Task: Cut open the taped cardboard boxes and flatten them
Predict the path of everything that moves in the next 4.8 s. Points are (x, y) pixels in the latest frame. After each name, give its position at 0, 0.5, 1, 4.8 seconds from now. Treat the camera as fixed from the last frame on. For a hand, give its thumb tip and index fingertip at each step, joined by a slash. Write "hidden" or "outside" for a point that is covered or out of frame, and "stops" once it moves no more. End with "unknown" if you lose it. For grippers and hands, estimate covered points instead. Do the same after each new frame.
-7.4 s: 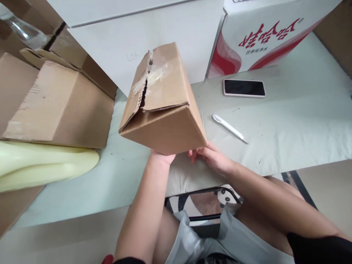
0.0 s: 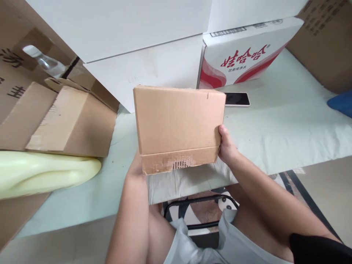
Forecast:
small brown cardboard box: (179, 128) (177, 126) (173, 116) (164, 125)
right hand: (221, 124)/(202, 122) (227, 122)/(207, 115) (218, 124)/(204, 116) (208, 137)/(212, 121)

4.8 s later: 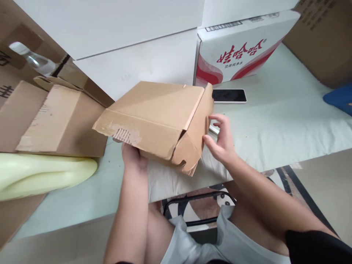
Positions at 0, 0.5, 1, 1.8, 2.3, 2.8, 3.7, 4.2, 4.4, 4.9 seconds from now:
small brown cardboard box: (159, 123) (154, 119) (159, 117) (151, 118) (158, 120) (159, 120) (169, 116) (180, 118) (181, 117) (183, 116)
left hand: (133, 126)/(137, 127) (132, 132)/(133, 132) (139, 130)/(138, 131) (130, 130)/(133, 129) (134, 127)/(140, 127) (135, 125)/(140, 127) (143, 131)/(137, 123) (144, 134)/(135, 121) (142, 139)/(138, 125) (161, 146)/(152, 122)
right hand: (204, 134)/(208, 119) (186, 148)/(195, 120) (187, 146)/(202, 114) (200, 145)/(192, 126) (198, 135)/(199, 128) (202, 127)/(200, 119) (205, 131)/(203, 119) (211, 127)/(209, 112) (212, 125)/(207, 114) (210, 122)/(209, 114)

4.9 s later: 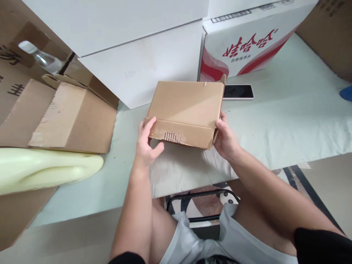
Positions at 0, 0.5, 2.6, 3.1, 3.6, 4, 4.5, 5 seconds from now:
small brown cardboard box: (186, 113) (183, 109) (197, 107) (197, 93) (194, 90) (189, 87) (176, 94) (165, 104)
left hand: (164, 143)/(155, 119) (152, 131)/(142, 119) (154, 131)/(158, 127) (160, 134)/(163, 137) (163, 135)/(165, 140) (162, 135)/(164, 141) (158, 132)/(161, 134) (155, 134)/(157, 135)
right hand: (214, 119)/(213, 110) (214, 126)/(214, 103) (198, 155)/(233, 113) (201, 136)/(229, 111) (203, 134)/(222, 105) (208, 131)/(221, 104) (203, 128)/(229, 91) (190, 147)/(196, 116)

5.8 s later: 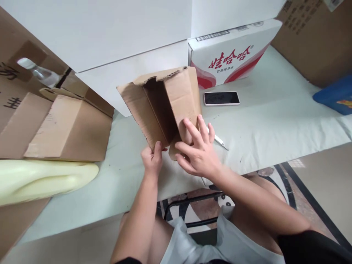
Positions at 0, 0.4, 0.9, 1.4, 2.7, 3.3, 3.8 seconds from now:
left hand: (159, 141)/(163, 147) (151, 138)/(155, 141) (157, 141)/(161, 146) (147, 146)/(161, 148) (164, 142)/(159, 142) (164, 141)/(158, 143) (167, 140)/(159, 142)
right hand: (175, 155)/(175, 149) (186, 153)/(191, 146) (185, 146)/(178, 138) (187, 146)/(177, 136) (187, 148)/(176, 143) (186, 150)/(175, 146) (184, 148)/(175, 147)

